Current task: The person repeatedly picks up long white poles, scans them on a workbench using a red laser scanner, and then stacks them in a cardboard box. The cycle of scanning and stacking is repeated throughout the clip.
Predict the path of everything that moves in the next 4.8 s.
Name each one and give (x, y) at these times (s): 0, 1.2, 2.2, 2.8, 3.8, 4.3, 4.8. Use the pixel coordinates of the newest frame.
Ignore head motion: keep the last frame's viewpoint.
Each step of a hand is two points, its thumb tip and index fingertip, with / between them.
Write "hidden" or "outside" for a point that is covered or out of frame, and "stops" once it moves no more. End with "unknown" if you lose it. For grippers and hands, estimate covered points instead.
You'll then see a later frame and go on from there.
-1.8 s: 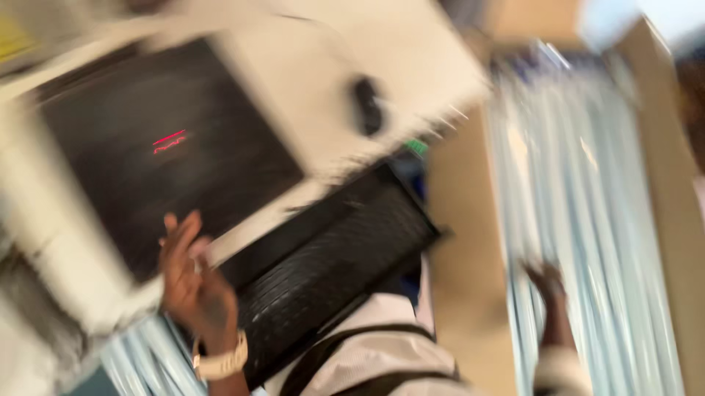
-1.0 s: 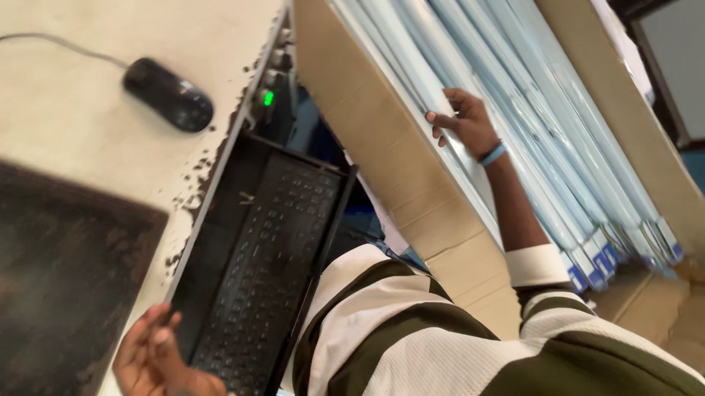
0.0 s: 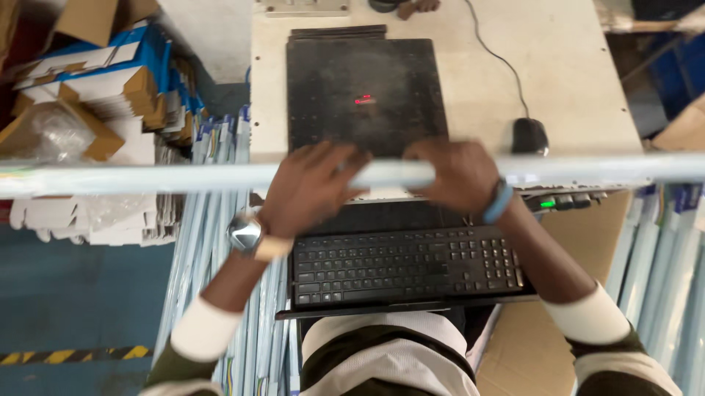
long white wrapped tube: (391, 173) (347, 91) stops
left hand: (362, 195)/(362, 160) (364, 108)/(354, 82) stops
right hand: (408, 182)/(408, 158) (385, 106)/(400, 84) (430, 217)/(439, 206) (441, 277)/(448, 262) (446, 272)/(460, 248) stops

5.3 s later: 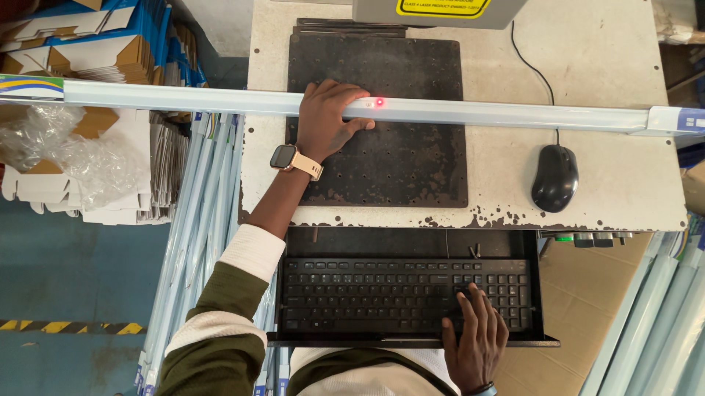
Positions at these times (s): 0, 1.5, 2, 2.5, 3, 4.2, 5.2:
long white wrapped tube: (357, 107) (356, 107) (380, 149) (84, 261) (212, 284) hidden hidden
left hand: (378, 130)/(365, 96) (379, 130)/(364, 97) (405, 163)/(401, 136) (125, 257)/(44, 251) (220, 272)/(206, 278) (291, 220)/(303, 209) (344, 253)/(356, 249)
right hand: (448, 318)/(464, 295) (450, 319)/(463, 295) (453, 288)/(491, 252) (465, 194)/(480, 166) (443, 164)/(452, 133) (453, 208)/(463, 173) outside

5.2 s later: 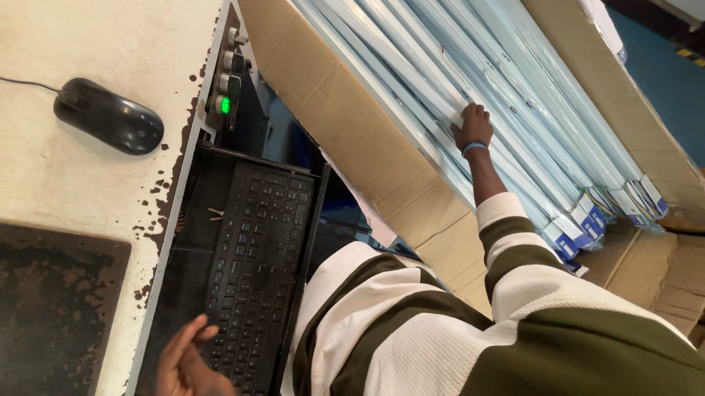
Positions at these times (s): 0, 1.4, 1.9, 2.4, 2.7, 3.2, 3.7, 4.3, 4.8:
long white wrapped tube: (463, 105) (18, 316) outside outside outside outside outside outside outside
left hand: (188, 347)/(189, 329) (48, 348)/outside (6, 307)/outside (0, 308)/outside outside outside outside outside (1, 310)/outside
right hand: (449, 123)/(464, 110) (63, 275)/outside (7, 275)/outside (13, 273)/outside (1, 278)/outside (1, 276)/outside (55, 280)/(3, 260) (289, 252)/(279, 238) (287, 249)/(267, 231)

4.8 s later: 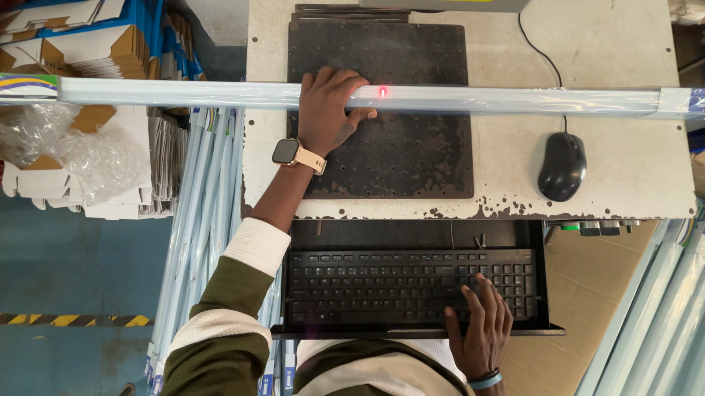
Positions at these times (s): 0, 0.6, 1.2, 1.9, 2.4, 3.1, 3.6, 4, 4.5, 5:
long white wrapped tube: (360, 97) (361, 96) (362, 97) (364, 97) (365, 97) (365, 98) (367, 97) (378, 168) (121, 239) (223, 299)
left hand: (377, 116)/(364, 87) (380, 117)/(365, 87) (384, 118)/(365, 88) (382, 117)/(366, 86) (380, 117)/(367, 87) (381, 119)/(368, 88) (363, 118)/(350, 75) (372, 188)/(351, 154) (145, 234)/(123, 238) (239, 301)/(214, 307)
right hand: (449, 307)/(467, 287) (451, 306)/(467, 286) (452, 307)/(465, 288) (451, 309)/(462, 288) (450, 309)/(461, 290) (448, 310)/(458, 290) (447, 233)/(466, 209) (445, 223)/(468, 198) (444, 226)/(466, 200) (446, 225)/(475, 195)

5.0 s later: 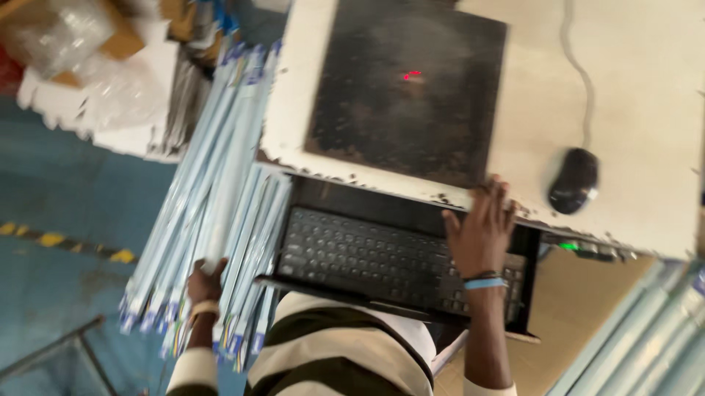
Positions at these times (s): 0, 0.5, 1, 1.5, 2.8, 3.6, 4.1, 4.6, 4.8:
long white wrapped tube: (215, 251) (211, 205) hidden hidden hidden hidden hidden hidden hidden
long white wrapped tube: hidden hidden hidden outside outside outside outside (702, 261) (663, 232)
left hand: (230, 255)/(205, 257) (226, 223)/(201, 200) (189, 149)/(188, 141) (344, 188)/(325, 202) (332, 215)/(322, 224) (334, 228)/(327, 237) (328, 232)/(323, 239) (325, 219)/(316, 197) (403, 239)/(401, 199)
right hand: (447, 212)/(481, 187) (459, 205)/(489, 190) (438, 221)/(463, 208) outside outside outside unknown

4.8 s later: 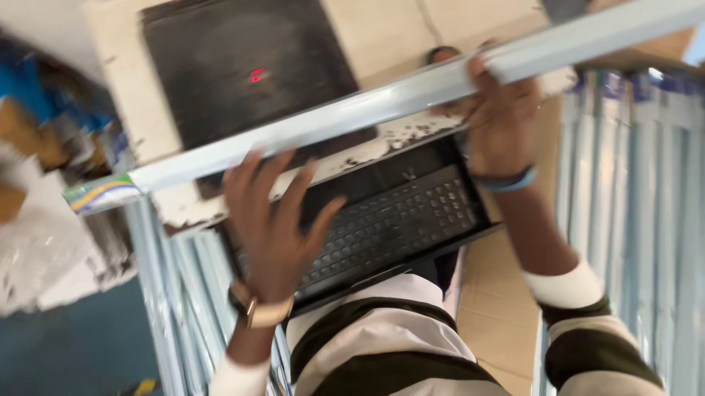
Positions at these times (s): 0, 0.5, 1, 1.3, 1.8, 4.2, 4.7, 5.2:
long white wrapped tube: (507, 64) (283, 64) (273, 72) (270, 71) (272, 71) hidden hidden hidden
left hand: (333, 204)/(305, 174) (273, 103)/(249, 69) (277, 98)/(249, 60) (272, 77)/(256, 63) (257, 59)/(252, 64) unknown
right hand: (483, 67)/(488, 47) (298, 78)/(290, 35) (296, 84)/(295, 53) (296, 82)/(293, 47) (294, 80)/(295, 49) (609, 356)/(634, 358) unknown

